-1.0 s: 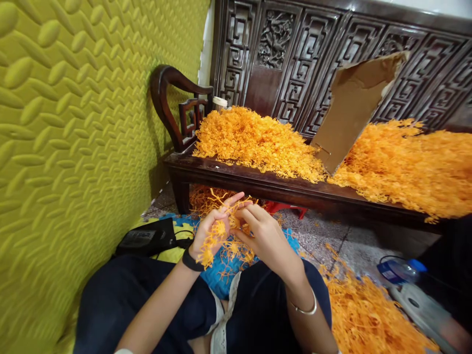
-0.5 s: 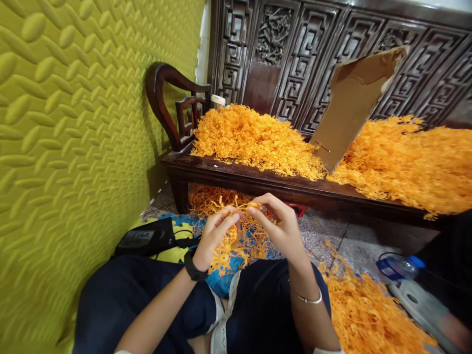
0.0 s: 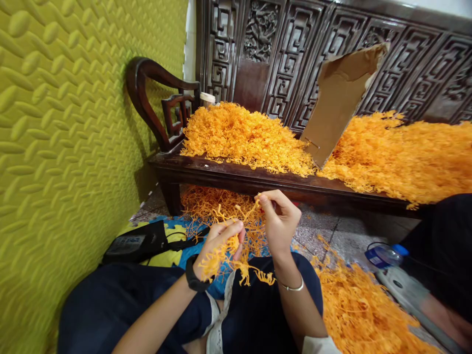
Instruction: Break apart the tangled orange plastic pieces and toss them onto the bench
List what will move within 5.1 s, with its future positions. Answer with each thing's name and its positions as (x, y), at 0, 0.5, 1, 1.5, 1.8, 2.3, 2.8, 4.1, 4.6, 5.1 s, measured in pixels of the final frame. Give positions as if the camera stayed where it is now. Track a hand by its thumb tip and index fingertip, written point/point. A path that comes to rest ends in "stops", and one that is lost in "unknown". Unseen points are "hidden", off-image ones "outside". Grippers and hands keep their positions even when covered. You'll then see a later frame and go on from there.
tangled orange plastic sprig cluster: (231, 248) (229, 250) (223, 251) (225, 259) (220, 236) (214, 234) (221, 238) (233, 246) (234, 249) (229, 256)
left hand: (243, 221)/(239, 243) (243, 225)/(237, 247) (237, 224)/(231, 247) (239, 229)/(242, 250) (225, 212)/(240, 221) (217, 207)/(235, 212) (221, 212)/(235, 208) (237, 233)/(235, 223) (236, 226)/(236, 237) (229, 227)/(226, 241)
right hand: (261, 195)/(256, 202) (265, 196)/(259, 203) (262, 192)/(254, 196) (385, 141)/(337, 155) (306, 158)/(316, 148) (257, 211)/(254, 215) (229, 230)/(225, 222) (244, 222)/(240, 224) (247, 218)/(249, 220) (294, 193)/(299, 196)

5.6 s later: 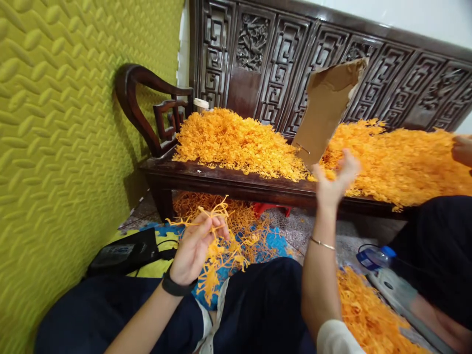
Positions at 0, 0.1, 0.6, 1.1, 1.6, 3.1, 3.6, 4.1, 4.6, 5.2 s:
tangled orange plastic sprig cluster: (218, 247) (219, 246) (220, 232) (210, 226) (234, 229) (226, 229) (225, 210) (243, 211) (213, 208) (217, 221)
left hand: (213, 220)/(218, 229) (212, 218)/(217, 224) (205, 212)/(222, 203) (191, 212)/(218, 197) (219, 233)/(226, 199) (199, 209)/(221, 196) (226, 237)/(237, 217) (227, 228)/(218, 234) (220, 218)/(218, 199) (219, 220)/(217, 205)
right hand: (306, 171)/(327, 158) (298, 177)/(318, 166) (270, 197)/(266, 195) (222, 237)/(224, 233) (230, 221)/(233, 227) (224, 211)/(223, 215) (240, 202)/(240, 202) (257, 197)/(257, 198) (222, 224)/(220, 212) (232, 221)/(231, 224)

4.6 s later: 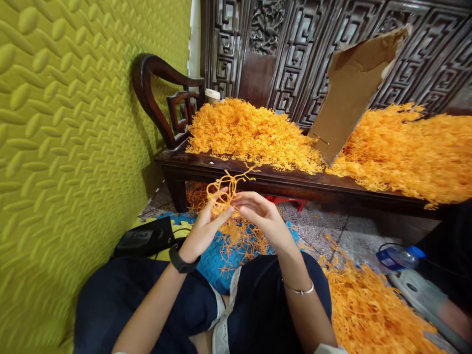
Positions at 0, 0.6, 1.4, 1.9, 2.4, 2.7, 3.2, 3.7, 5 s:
tangled orange plastic sprig cluster: (227, 197) (231, 209) (231, 214) (233, 208) (243, 214) (238, 204) (223, 202) (231, 208) (226, 212)
left hand: (234, 206)/(232, 188) (234, 208)/(230, 194) (244, 223)/(234, 197) (242, 218)/(241, 203) (238, 208)/(246, 194) (227, 200)/(240, 190) (219, 201)/(229, 191) (224, 206)/(234, 193) (221, 200)/(234, 200)
right hand: (237, 212)/(234, 200) (246, 209)/(245, 213) (243, 208)/(249, 210) (266, 196)/(268, 201) unknown

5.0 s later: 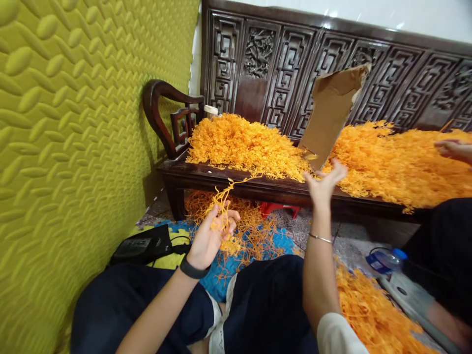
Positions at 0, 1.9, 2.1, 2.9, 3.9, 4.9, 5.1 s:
tangled orange plastic sprig cluster: (223, 215) (173, 197) (191, 201) (225, 202) (232, 216) (203, 191) (223, 197)
small orange plastic sprig: hidden (203, 274) (369, 184) hidden hidden hidden hidden
left hand: (219, 204)/(230, 205) (180, 195)/(170, 192) (197, 201)/(190, 189) (229, 222)/(221, 199) (225, 227)/(223, 209) (211, 205)/(200, 191) (225, 213)/(218, 195)
right hand: (307, 177)/(326, 163) (200, 290)/(189, 284) (357, 181)/(353, 172) (221, 220)/(229, 215) (235, 236)/(231, 239) unknown

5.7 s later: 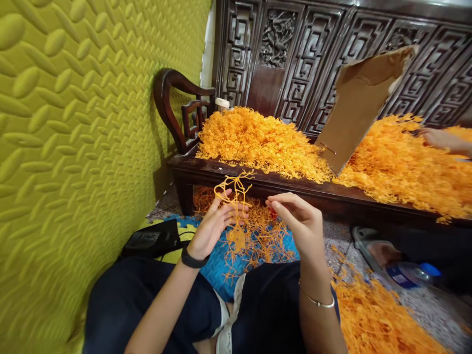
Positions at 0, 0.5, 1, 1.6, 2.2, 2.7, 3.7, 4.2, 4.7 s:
tangled orange plastic sprig cluster: (236, 204) (229, 200) (242, 204) (256, 225) (257, 247) (262, 232) (249, 229) (253, 244) (245, 225)
left hand: (228, 205)/(232, 190) (213, 198)/(220, 183) (209, 194)/(222, 188) (234, 215)/(233, 204) (262, 231)/(245, 246) (261, 225)/(258, 237) (251, 225)/(245, 238) (252, 230)/(240, 247) (243, 216)/(235, 231)
right hand: (274, 205)/(269, 202) (242, 230)/(242, 215) (270, 207)/(267, 195) (262, 217)/(259, 219) (283, 200)/(283, 201) (333, 169)/(353, 157) (260, 208)/(258, 208) (324, 197)/(326, 198) (322, 184)/(339, 174)

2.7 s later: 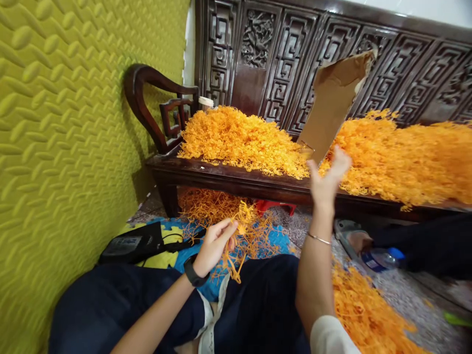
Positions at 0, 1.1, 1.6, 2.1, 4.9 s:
tangled orange plastic sprig cluster: (239, 231) (225, 228) (228, 243) (222, 225) (220, 222)
left hand: (238, 224)/(236, 236) (228, 224)/(222, 237) (227, 229)/(215, 247) (220, 216)/(212, 232) (217, 216)/(212, 229)
right hand: (308, 166)/(325, 155) (235, 207)/(233, 207) (295, 193)/(297, 194) (299, 181)/(314, 171) unknown

